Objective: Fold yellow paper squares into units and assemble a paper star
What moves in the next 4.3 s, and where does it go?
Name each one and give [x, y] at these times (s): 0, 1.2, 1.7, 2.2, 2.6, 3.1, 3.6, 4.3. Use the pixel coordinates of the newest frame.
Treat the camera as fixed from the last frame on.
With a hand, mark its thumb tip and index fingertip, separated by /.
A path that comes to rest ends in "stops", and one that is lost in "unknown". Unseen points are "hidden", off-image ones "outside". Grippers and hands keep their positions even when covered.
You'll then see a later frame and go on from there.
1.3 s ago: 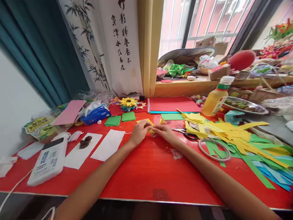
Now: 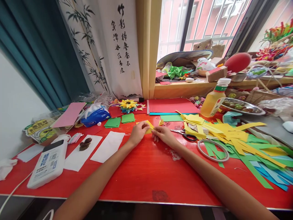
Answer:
right hand: [152, 130]/[154, 136] [154, 128]/[156, 134] [156, 126]/[156, 125] [157, 128]/[157, 126] [157, 127]/[156, 127] [155, 128]/[155, 129] [156, 127]/[156, 123] [153, 130]/[152, 134]

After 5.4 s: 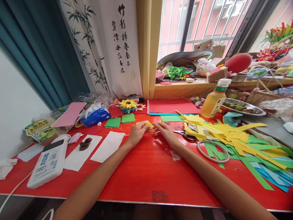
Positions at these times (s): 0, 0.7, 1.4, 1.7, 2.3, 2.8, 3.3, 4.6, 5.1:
folded yellow paper unit: [150, 126] [150, 129] [149, 131] [149, 132] [150, 130] [151, 130] [150, 128] [152, 127] [159, 128]
left hand: [150, 126]/[152, 127] [149, 126]/[149, 129] [151, 129]/[148, 133] [150, 128]/[146, 133] [148, 126]/[150, 130] [150, 125]/[149, 130] [154, 128]/[152, 132] [149, 127]/[149, 133] [147, 131]/[146, 127]
right hand: [156, 124]/[152, 126] [153, 131]/[151, 133] [151, 134]/[151, 137] [150, 134]/[151, 138] [152, 131]/[153, 136] [149, 135]/[152, 139] [151, 131]/[152, 141] [154, 126]/[156, 134] [161, 127]/[164, 133]

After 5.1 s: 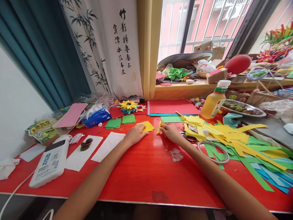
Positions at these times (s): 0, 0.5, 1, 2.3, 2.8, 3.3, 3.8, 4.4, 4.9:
yellow paper square: [147, 126] [147, 126] [146, 126] [145, 125] [146, 127] [149, 132] [150, 132] [150, 133] [146, 127]
left hand: [148, 132]/[147, 128] [145, 130]/[145, 131] [143, 127]/[141, 129] [146, 129]/[144, 131] [144, 126]/[143, 127] [152, 141]/[151, 126] [151, 139]/[153, 125] [152, 141]/[153, 126] [148, 131]/[149, 121]
right hand: [161, 128]/[164, 134] [157, 130]/[158, 132] [160, 128]/[160, 130] [159, 130]/[158, 126] [157, 124]/[150, 130] [153, 133]/[154, 136] [154, 131]/[156, 134] stops

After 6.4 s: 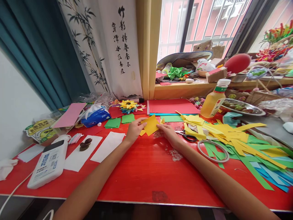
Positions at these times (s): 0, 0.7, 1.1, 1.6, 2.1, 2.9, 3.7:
left hand: [146, 123]/[148, 118] [148, 131]/[157, 124] [149, 129]/[154, 119] [146, 132]/[157, 125] [154, 132]/[157, 124] [148, 124]/[150, 122] [146, 123]/[147, 122]
right hand: [157, 126]/[154, 129] [158, 125]/[154, 126] [158, 125]/[155, 128] [158, 126]/[155, 128] [157, 125]/[155, 128] [152, 131]/[150, 134] [151, 135]/[150, 129]

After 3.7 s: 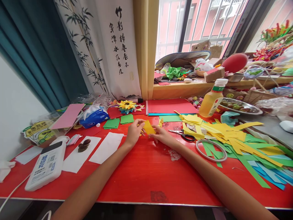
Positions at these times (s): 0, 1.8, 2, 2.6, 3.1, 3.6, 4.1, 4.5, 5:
yellow paper square: [149, 128] [152, 127] [152, 127] [154, 136] [156, 140] [156, 140] [156, 141] [154, 149] [153, 158]
right hand: [150, 135]/[149, 129] [157, 126]/[157, 127] [157, 126]/[157, 127] [159, 135]/[157, 134] [159, 139]/[160, 142] [158, 138]/[159, 142] [159, 138]/[160, 142] [156, 144]/[157, 150] [154, 148]/[159, 154]

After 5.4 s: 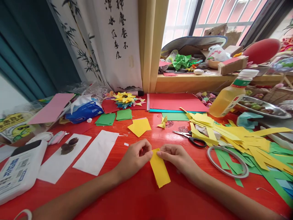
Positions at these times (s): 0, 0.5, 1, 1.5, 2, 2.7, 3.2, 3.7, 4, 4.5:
yellow paper square: [160, 169] [158, 170] [138, 145] [145, 145] [144, 158] [147, 159] [148, 155] [146, 150] [146, 151] [152, 151]
left hand: [153, 150]/[150, 156] [153, 148]/[153, 154] [137, 130]/[135, 135] [140, 131]/[141, 137] [152, 144]/[153, 132] [148, 148]/[154, 135] [146, 143]/[148, 138] [142, 136]/[141, 135] [142, 135]/[139, 136] [143, 149]/[148, 148]
right hand: [158, 151]/[160, 160] [156, 155]/[156, 162] [162, 152]/[163, 157] [148, 155]/[146, 135] [154, 144]/[151, 132] [146, 154]/[147, 136] [155, 150]/[151, 134] [156, 142]/[148, 138] [153, 146]/[146, 140] [158, 140]/[149, 137]

